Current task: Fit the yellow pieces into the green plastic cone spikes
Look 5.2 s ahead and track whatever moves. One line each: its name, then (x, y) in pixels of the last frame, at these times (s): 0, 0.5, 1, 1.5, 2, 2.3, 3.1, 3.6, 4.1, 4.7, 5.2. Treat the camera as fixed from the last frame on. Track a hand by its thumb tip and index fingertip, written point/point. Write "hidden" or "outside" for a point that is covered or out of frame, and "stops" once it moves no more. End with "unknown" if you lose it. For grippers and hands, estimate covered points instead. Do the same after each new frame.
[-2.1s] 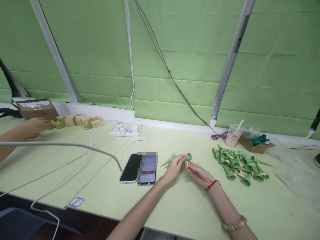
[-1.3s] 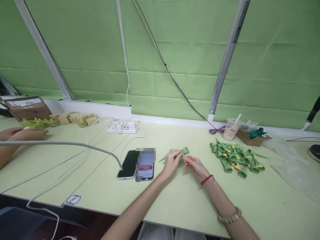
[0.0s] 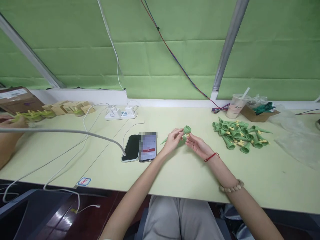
right hand: (188, 134)/(187, 135) (187, 135)/(186, 136) (184, 139)/(186, 142) (183, 138)/(182, 139) (187, 134)/(183, 136) (184, 139)/(188, 140) (185, 137)/(186, 136) (184, 138)/(186, 139) (185, 135)/(184, 138) stops

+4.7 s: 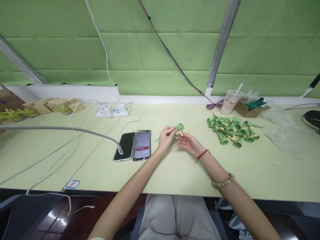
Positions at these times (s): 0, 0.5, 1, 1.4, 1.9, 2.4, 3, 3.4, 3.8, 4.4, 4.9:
green cone spike: (178, 128) (179, 128) (181, 131) (182, 130) (180, 130) (181, 128) (180, 127) (180, 130) (181, 128) (180, 127) (172, 127)
small yellow piece: (181, 133) (181, 133) (182, 135) (182, 135) (183, 134) (182, 133) (182, 132) (183, 134) (182, 132) (181, 132) (189, 134)
left hand: (178, 130)/(180, 128) (178, 130)/(180, 128) (178, 132)/(181, 130) (181, 132)/(182, 129) (178, 131)/(180, 130) (179, 130)/(181, 129) (179, 128)/(181, 128) (179, 130)/(180, 129) (180, 130)/(180, 128) (179, 129)/(181, 131) (173, 128)/(171, 127)
right hand: (180, 131)/(179, 135) (180, 132)/(179, 134) (177, 136)/(180, 137) (180, 136)/(181, 132) (179, 135)/(182, 136) (181, 134)/(181, 135) (182, 131)/(179, 134) (180, 135)/(183, 136) (180, 134)/(178, 134) (181, 132)/(180, 133) (189, 133)/(188, 132)

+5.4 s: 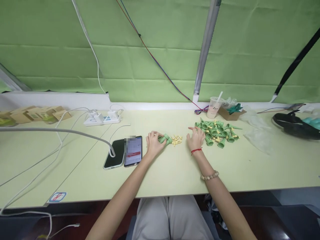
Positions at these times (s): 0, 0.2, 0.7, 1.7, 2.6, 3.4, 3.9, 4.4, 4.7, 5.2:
green cone spike: hidden hidden (197, 132) (168, 133) (168, 133) (167, 134) (164, 133) (164, 132) (167, 132) (170, 136)
left hand: (165, 140)/(163, 138) (165, 141)/(163, 137) (168, 140)/(168, 135) (169, 136)/(170, 133) (168, 134)/(170, 139) (168, 135)/(170, 139) (165, 134)/(167, 138) (164, 133)/(165, 141) (166, 135)/(167, 142) (169, 138)/(173, 142)
right hand: (189, 134)/(188, 129) (194, 138)/(197, 133) (191, 140)/(185, 138) (174, 134)/(173, 136) (171, 137)/(173, 136) (171, 138)/(171, 135) (172, 138)/(173, 136) (175, 134)/(175, 134) (172, 135)/(169, 140) (171, 141)/(169, 142)

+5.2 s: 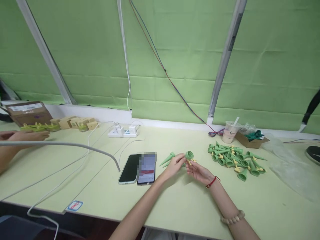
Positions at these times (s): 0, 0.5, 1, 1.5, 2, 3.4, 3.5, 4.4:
small yellow piece: (190, 162) (185, 161) (186, 158) (188, 160) (185, 157) (190, 162) (188, 160) (186, 158)
left hand: (187, 158)/(190, 163) (185, 156)/(188, 160) (184, 154)/(186, 159) (186, 156)/(187, 161) (182, 154)/(183, 162) (185, 160)/(188, 160) (184, 159)/(187, 158) (181, 156)/(185, 153)
right hand: (188, 162)/(186, 163) (186, 160)/(183, 161) (187, 156)/(183, 159) (187, 158)/(187, 161) (186, 156)/(184, 160) (186, 163)/(191, 165) (185, 160)/(190, 162) (189, 155)/(184, 158)

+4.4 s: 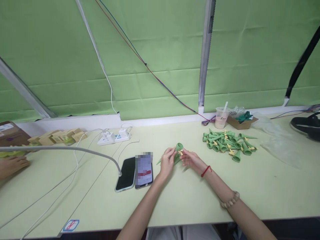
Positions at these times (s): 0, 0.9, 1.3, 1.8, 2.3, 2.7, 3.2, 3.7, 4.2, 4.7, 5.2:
green cone spike: (178, 149) (182, 151) (181, 152) (180, 150) (179, 148) (184, 149) (181, 148) (181, 147) (183, 150) (183, 150) (169, 146)
small yellow piece: (181, 153) (182, 156) (182, 157) (181, 156) (181, 153) (185, 154) (182, 154) (183, 152) (184, 155) (187, 154) (191, 153)
left hand: (176, 152)/(179, 148) (177, 155)/(182, 150) (178, 156)/(181, 152) (178, 154)/(181, 149) (177, 153)/(179, 148) (179, 153)/(182, 147) (178, 151)/(181, 148) (180, 152)/(182, 149) (180, 153)/(183, 151) (181, 153)/(183, 151) (169, 150)/(169, 147)
right hand: (183, 150)/(179, 154) (182, 156)/(179, 156) (180, 157)/(184, 158) (181, 155)/(180, 157) (183, 152)/(182, 155) (184, 152)/(183, 152) (183, 152)/(181, 155) (184, 152)/(186, 152) (182, 156)/(184, 156) (184, 156)/(185, 156) (188, 153)/(189, 154)

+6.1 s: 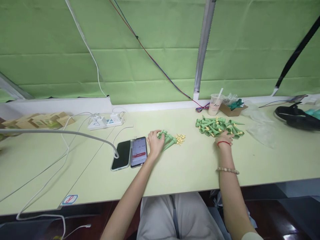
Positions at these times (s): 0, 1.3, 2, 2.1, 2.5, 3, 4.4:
left hand: (163, 135)/(162, 132) (171, 134)/(172, 134) unknown
right hand: (216, 133)/(222, 130) (174, 133)/(175, 135) (174, 137)/(177, 140) (174, 137)/(177, 140) (173, 135)/(177, 138) (171, 137)/(175, 139) (173, 136)/(172, 136)

